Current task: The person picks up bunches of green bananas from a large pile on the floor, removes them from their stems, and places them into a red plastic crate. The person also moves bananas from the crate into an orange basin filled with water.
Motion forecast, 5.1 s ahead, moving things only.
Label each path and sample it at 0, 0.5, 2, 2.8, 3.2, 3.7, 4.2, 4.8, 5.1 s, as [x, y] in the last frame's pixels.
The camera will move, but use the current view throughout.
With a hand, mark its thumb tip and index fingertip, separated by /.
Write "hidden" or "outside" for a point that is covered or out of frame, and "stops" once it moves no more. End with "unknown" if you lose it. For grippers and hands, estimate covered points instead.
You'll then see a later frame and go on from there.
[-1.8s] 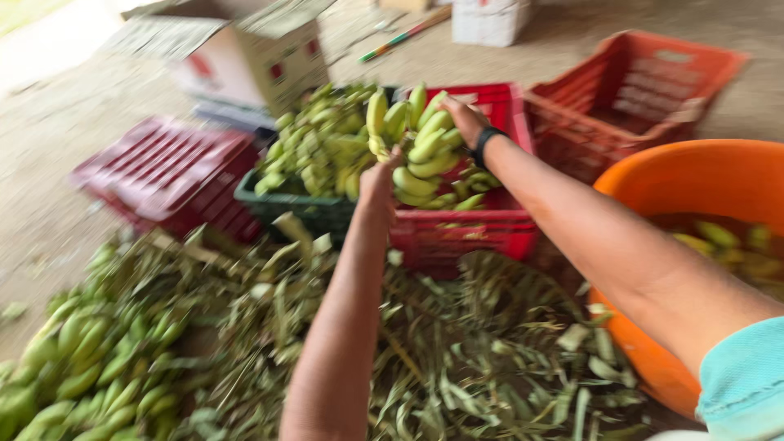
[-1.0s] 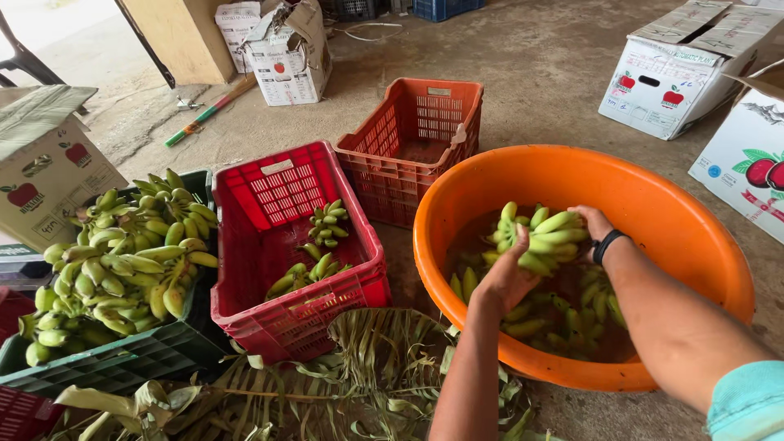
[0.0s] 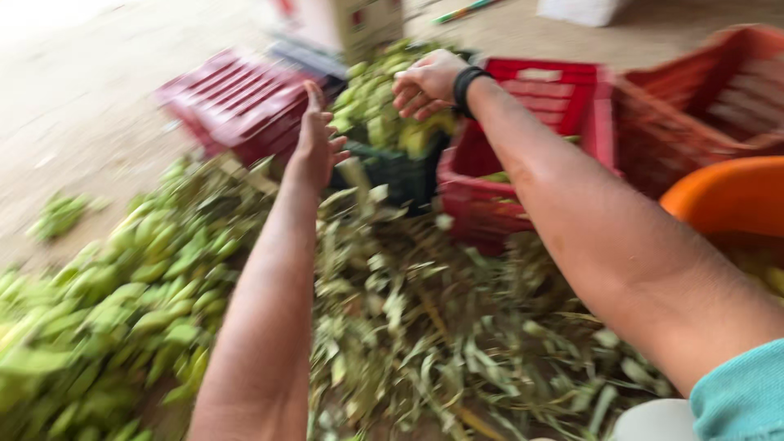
small yellowish-green banana bunch: hidden hidden [234, 276] [291, 255] [279, 229] [384, 166] [679, 164] outside hidden
small green banana bunch: hidden hidden hidden [234, 301] [245, 240] [349, 177] [592, 163] [758, 273] hidden
left hand: [310, 89]/[326, 116] [150, 259]/[170, 272] [131, 277]/[172, 259] [218, 306]/[215, 289] [220, 247]/[212, 247] [328, 170]/[325, 171] [590, 167]/[586, 155] [685, 202]/[684, 168] [359, 113]/[362, 99]
right hand: [400, 76]/[397, 92] [232, 224]/[232, 238] [228, 242]/[233, 254] [288, 218]/[293, 222] [282, 191]/[283, 197] [379, 123]/[378, 129] [718, 125]/[688, 134] outside outside

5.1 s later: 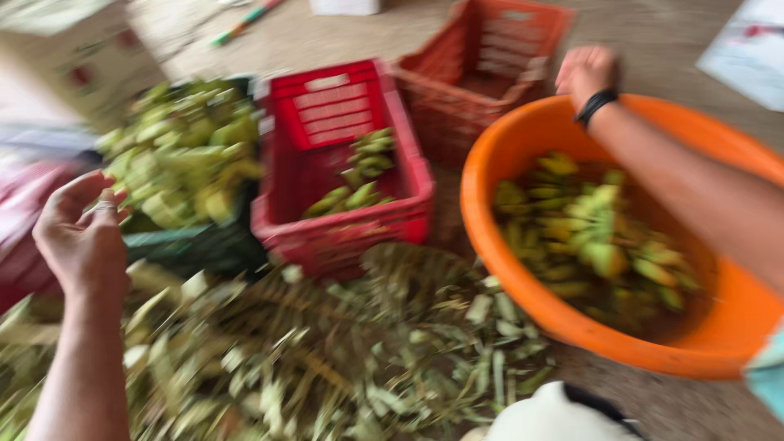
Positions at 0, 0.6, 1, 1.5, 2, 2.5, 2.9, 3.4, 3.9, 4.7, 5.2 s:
fan-shaped green banana bunch: hidden outside outside outside outside outside outside outside [234, 333] [667, 226] [646, 228]
green banana bunch: hidden hidden hidden outside outside outside outside outside [67, 391] [586, 233] [578, 223]
left hand: [114, 203]/[111, 185] outside outside outside outside outside outside outside [48, 436]/[68, 404] [583, 244]/[586, 238] [369, 221]/[370, 210]
right hand: [573, 62]/[568, 63] outside outside outside outside outside outside [195, 430]/outside [206, 323]/[213, 332] [684, 187]/[661, 198] [659, 138]/[666, 146]

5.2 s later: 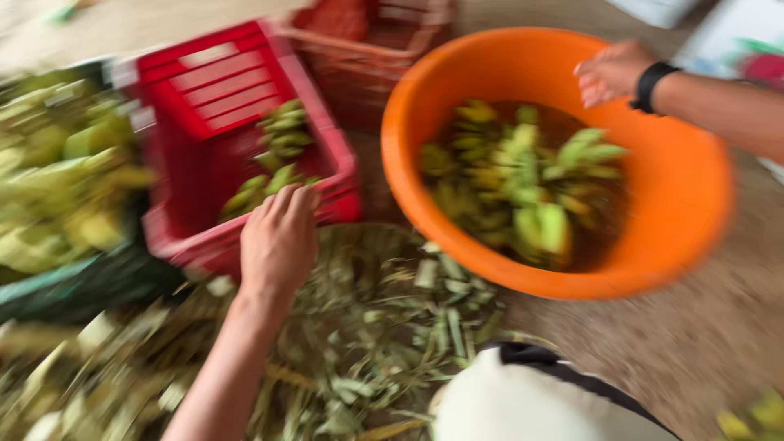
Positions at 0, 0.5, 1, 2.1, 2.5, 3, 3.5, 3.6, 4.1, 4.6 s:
curved green banana bunch: hidden hidden hidden outside outside outside outside outside [60, 285] [487, 34]
small green banana bunch: hidden hidden hidden outside outside outside outside outside outside [399, 66]
left hand: [314, 204]/[313, 191] outside outside outside outside outside outside outside outside/[12, 383] [389, 80]/[383, 86]
right hand: [584, 69]/[590, 77] outside outside outside outside outside outside outside [31, 222]/[21, 256] [489, 17]/[460, 30]

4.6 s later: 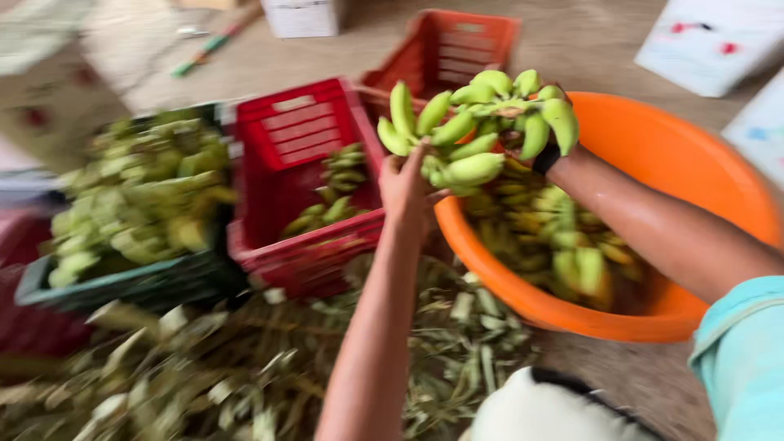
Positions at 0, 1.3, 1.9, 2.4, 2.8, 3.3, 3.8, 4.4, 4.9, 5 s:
left hand: [426, 150]/[421, 153] outside outside outside outside outside outside outside outside outside
right hand: [522, 96]/[495, 106] [15, 330]/[26, 332] outside outside outside outside outside outside outside outside

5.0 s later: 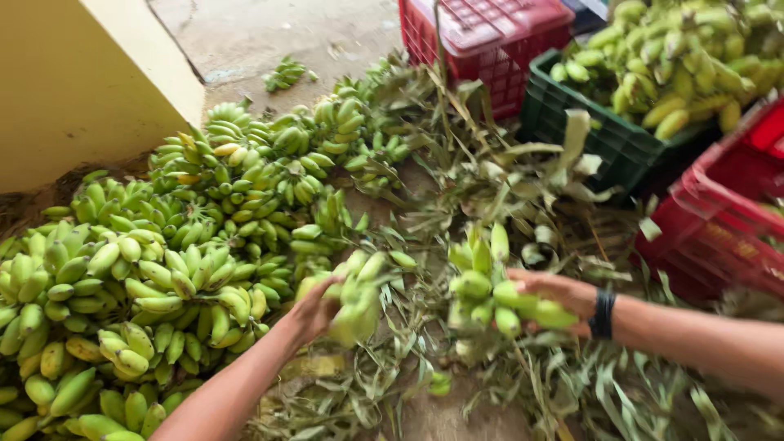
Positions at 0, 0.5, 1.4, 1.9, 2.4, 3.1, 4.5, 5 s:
plump green banana bunch: [496, 288] [768, 293] outside outside hidden hidden hidden hidden
green banana bunch: [353, 294] [655, 236] outside outside hidden hidden hidden hidden
green and yellow banana bunch: hidden [357, 266] [357, 266] [357, 266] [357, 266] [357, 266] [476, 272] [498, 259]
left hand: [342, 277]/[354, 283] [651, 189]/[683, 204] outside [499, 190]/[524, 181] [297, 196]/[288, 213] [359, 265]/[336, 255] [362, 223]/[367, 217] [346, 202]/[344, 197]
right hand: [516, 283]/[490, 275] outside/[763, 275] outside unknown

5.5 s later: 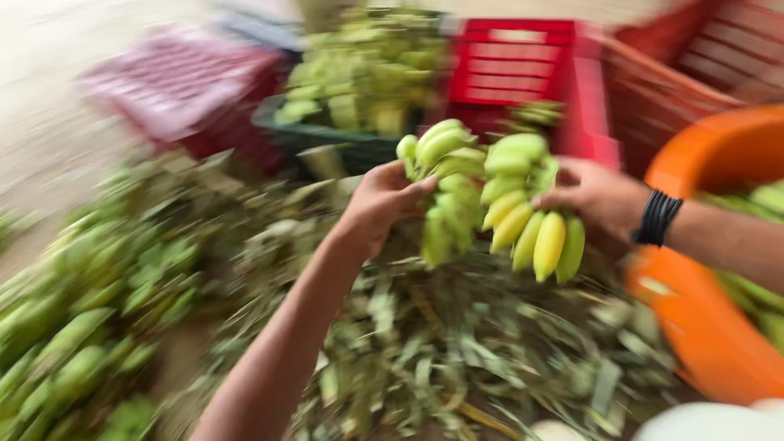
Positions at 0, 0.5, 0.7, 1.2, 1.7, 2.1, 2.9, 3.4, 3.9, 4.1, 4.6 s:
green and yellow banana bunch: [529, 206] outside outside hidden hidden hidden hidden hidden hidden hidden hidden
green banana bunch: [443, 186] outside outside hidden hidden hidden hidden hidden hidden hidden hidden
green banana bunch with one yellow banana: [143, 273] [143, 273] [143, 273] [143, 273] [143, 273] [143, 273] [194, 273] [166, 213] [333, 281] [336, 269] [372, 196]
tiny green banana bunch: [143, 313] [143, 313] [143, 313] [143, 313] [143, 313] [143, 313] [143, 313] [143, 313] [188, 312] [191, 317] [244, 246]
left hand: [429, 180]/[432, 177] outside [738, 279]/[739, 269] [303, 206]/[308, 173] [175, 373]/[162, 363] [168, 283]/[139, 280] [210, 284]/[212, 273] [104, 223]/[136, 225] [229, 320]/[214, 316] [209, 316]/[199, 319] [208, 248]/[218, 239]
right hand: [539, 199]/[523, 178] outside outside [549, 104]/[540, 93] [289, 271]/[289, 261] [348, 318]/[343, 314] [459, 294]/[447, 297] [286, 203]/[275, 214] [351, 240]/[352, 255] [351, 228]/[352, 240] [386, 168]/[370, 171]

